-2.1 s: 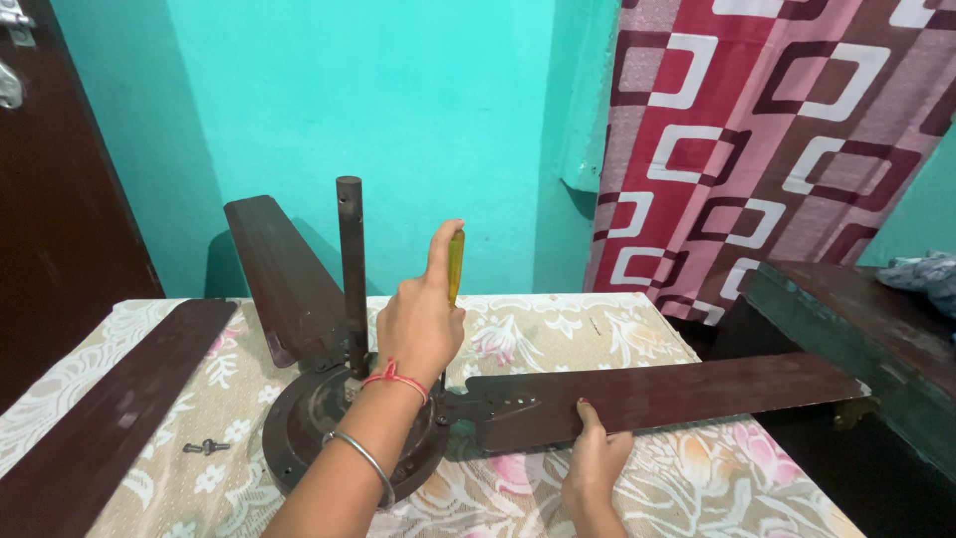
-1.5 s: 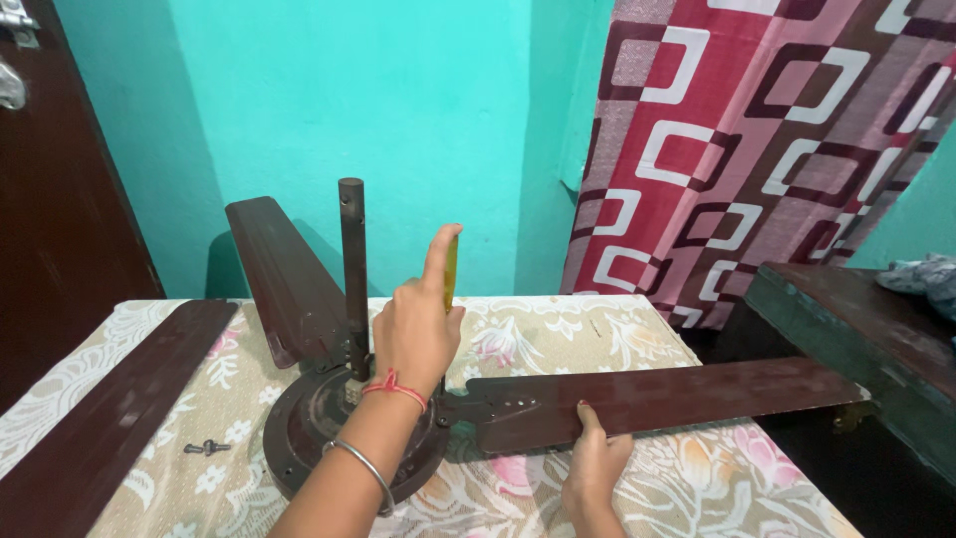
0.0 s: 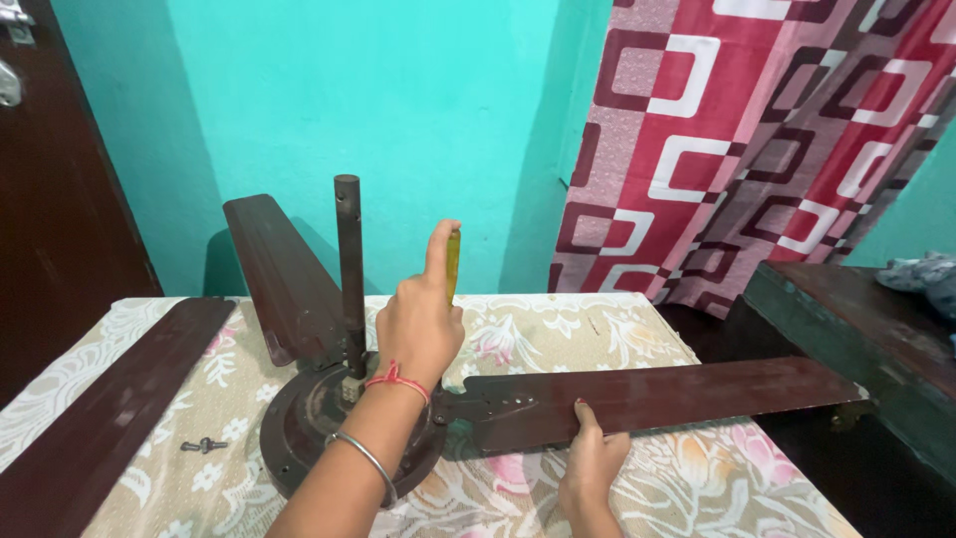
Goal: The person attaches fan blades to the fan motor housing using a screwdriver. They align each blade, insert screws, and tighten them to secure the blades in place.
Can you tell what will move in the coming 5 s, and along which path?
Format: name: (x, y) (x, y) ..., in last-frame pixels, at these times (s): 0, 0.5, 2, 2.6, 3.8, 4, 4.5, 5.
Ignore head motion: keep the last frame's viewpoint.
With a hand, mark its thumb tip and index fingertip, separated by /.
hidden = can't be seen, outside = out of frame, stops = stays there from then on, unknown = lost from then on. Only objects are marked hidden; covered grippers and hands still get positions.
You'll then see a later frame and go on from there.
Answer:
yellow-handled screwdriver: (451, 291) (447, 292) (453, 294) (457, 288) (455, 287) (453, 289) (452, 302) (503, 528)
left hand: (452, 313)/(451, 219) (459, 310)/(448, 218) (459, 313)/(452, 221) (453, 315)/(460, 224) (459, 312)/(457, 218) (458, 311)/(454, 217) (463, 309)/(443, 213) (474, 525)/(483, 511)
right hand: (581, 402)/(587, 398) (581, 402)/(586, 399) (555, 407)/(575, 390) (554, 407)/(576, 392) (554, 404)/(573, 388) (553, 402)/(572, 387) stops

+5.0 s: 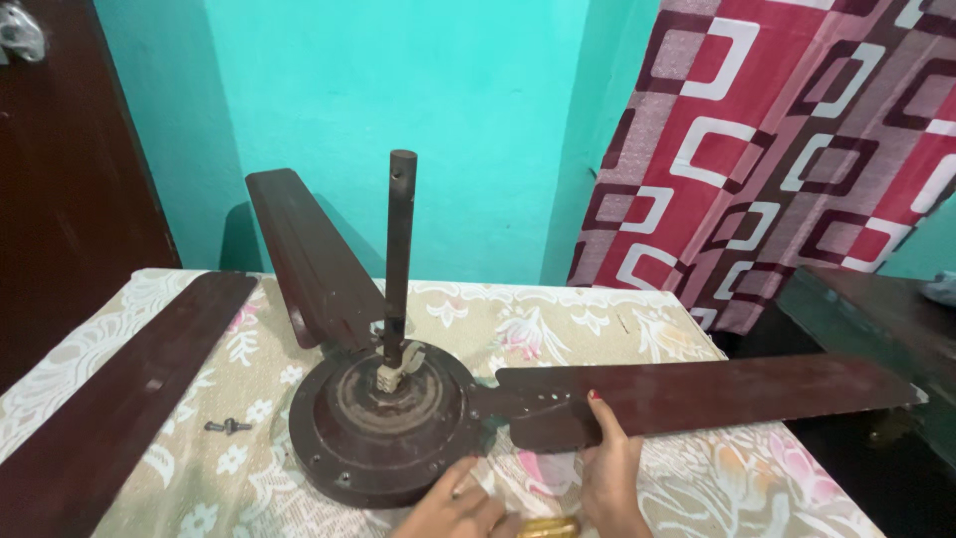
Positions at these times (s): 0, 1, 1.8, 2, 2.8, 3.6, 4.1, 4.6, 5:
yellow-handled screwdriver: (529, 529) (500, 535) (500, 535) (500, 535) (500, 535) (500, 535) (500, 535) (500, 535) (534, 528)
small dark screw: (229, 426) (229, 426) (229, 426) (229, 426) (229, 426) (220, 431) (243, 402) (491, 392) (482, 398)
left hand: (502, 527)/(512, 513) (465, 468)/(463, 406) (466, 464)/(451, 408) (433, 450)/(422, 415) (285, 394)/(286, 362) (308, 396)/(318, 396) (278, 388)/(309, 377) (315, 400)/(318, 373) (500, 507)/(502, 497)
right hand: (594, 399)/(601, 390) (575, 411)/(580, 393) (595, 402)/(615, 391) (592, 402)/(688, 424) (278, 436)/(263, 409) (206, 432)/(209, 424) (226, 414)/(226, 391) (492, 394)/(491, 377) (490, 410)/(486, 394)

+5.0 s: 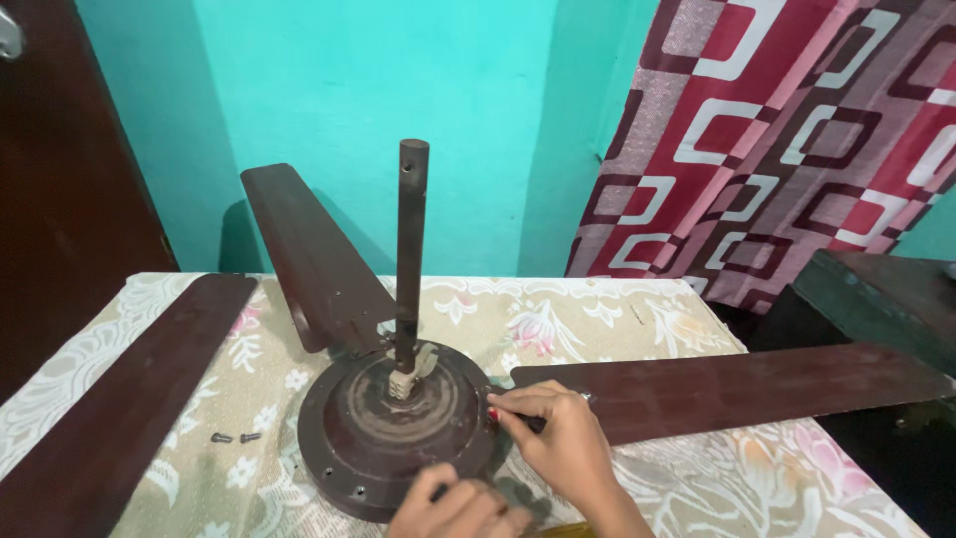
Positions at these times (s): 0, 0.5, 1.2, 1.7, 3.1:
yellow-handled screwdriver: (550, 534) (547, 533) (458, 364) (487, 307) (511, 298)
left hand: (516, 520)/(519, 509) outside/(534, 522) (471, 401)/(464, 313) (513, 312)/(484, 222) (526, 314)/(526, 212)

